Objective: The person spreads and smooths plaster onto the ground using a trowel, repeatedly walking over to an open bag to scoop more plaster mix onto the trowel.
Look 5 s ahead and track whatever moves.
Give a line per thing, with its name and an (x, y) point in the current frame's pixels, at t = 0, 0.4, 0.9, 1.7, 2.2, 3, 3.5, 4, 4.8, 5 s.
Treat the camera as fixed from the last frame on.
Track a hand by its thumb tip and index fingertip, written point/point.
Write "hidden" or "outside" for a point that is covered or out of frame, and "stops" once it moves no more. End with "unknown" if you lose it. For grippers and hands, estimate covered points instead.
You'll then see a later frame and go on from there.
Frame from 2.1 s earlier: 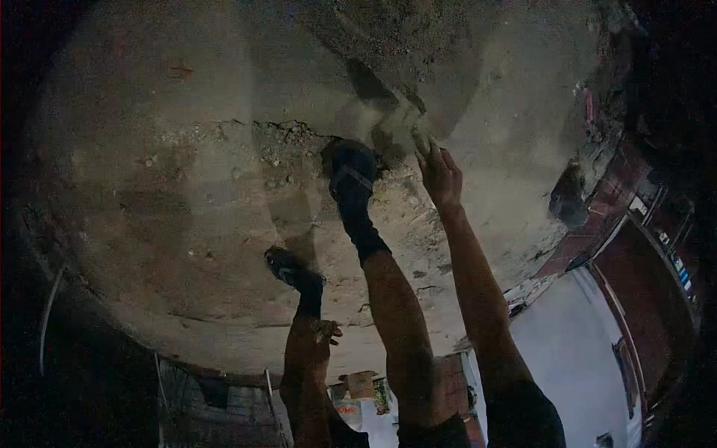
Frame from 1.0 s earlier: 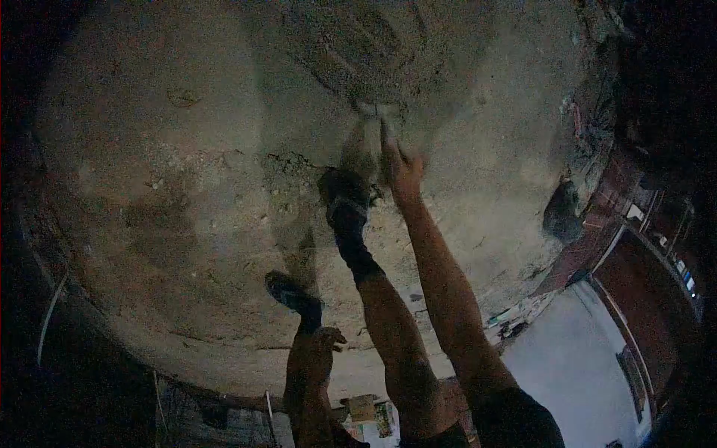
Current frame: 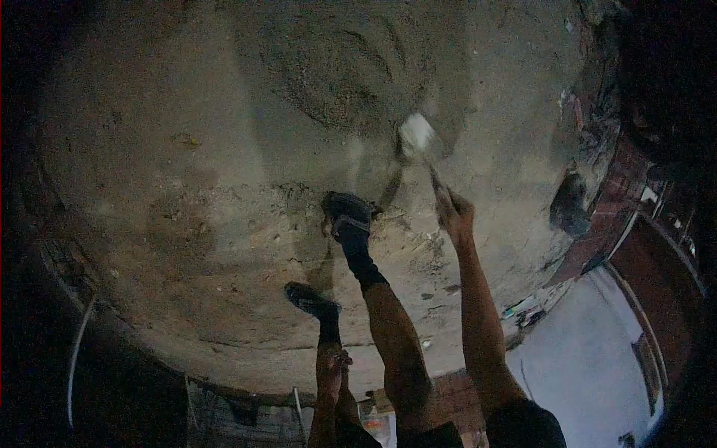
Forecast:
metal masonry trowel: (422, 148) (409, 83) (382, 187) (420, 137) (381, 65) (382, 68) (403, 127) (307, 79) (230, 117) (241, 63)
left hand: (340, 353)/(339, 347) (355, 347)/(346, 334) (334, 331)/(323, 321) (333, 328)/(321, 322) (338, 317)/(323, 309) (337, 317)/(321, 306) (333, 324)/(318, 312) (323, 345)/(315, 343) (299, 351)/(293, 346) (295, 348)/(291, 343)
right hand: (440, 187)/(437, 183) (428, 136)/(437, 127) (400, 228)/(400, 224) (414, 192)/(426, 185) (393, 89)/(399, 91) (401, 97)/(403, 88) (386, 191)/(394, 189) (307, 103)/(301, 113) (225, 160)/(236, 159) (238, 97)/(239, 103)

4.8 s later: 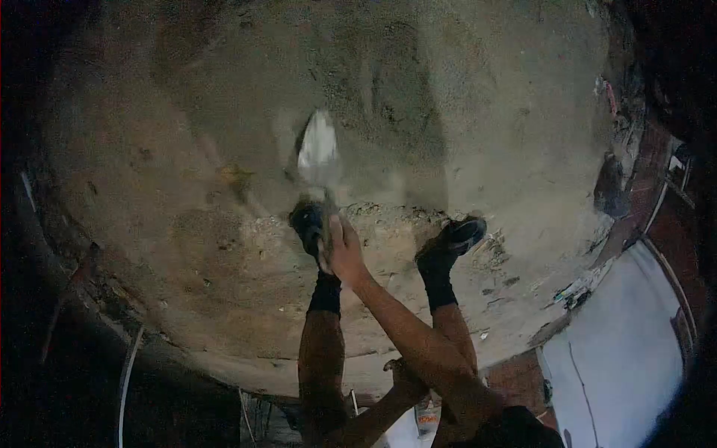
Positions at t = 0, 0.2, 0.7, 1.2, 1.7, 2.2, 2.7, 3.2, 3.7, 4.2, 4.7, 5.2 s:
metal masonry trowel: (320, 168) (321, 101) (354, 111) outside (502, 93) (440, 180) (440, 85) (452, 158) (513, 148) (465, 95) (544, 115) (459, 73)
left hand: (423, 386)/(416, 382) (420, 384)/(413, 380) (416, 395)/(411, 391) (405, 394)/(401, 385) (433, 397)/(423, 384) (449, 385)/(436, 381) (443, 391)/(431, 382) (447, 389)/(440, 383) (454, 385)/(441, 377) (459, 383)/(452, 376) (458, 383)/(450, 377) (468, 375)/(449, 366)
right hand: (331, 223)/(335, 214) (331, 146)/(326, 149) (405, 175)/(379, 174) (442, 7)/outside (510, 170)/(517, 159) (452, 216)/(443, 221) (462, 158)/(478, 146) (463, 189)/(458, 187) (513, 206)/(517, 197) (480, 118)/(480, 124) (564, 162)/(561, 165) (491, 122)/(495, 111)

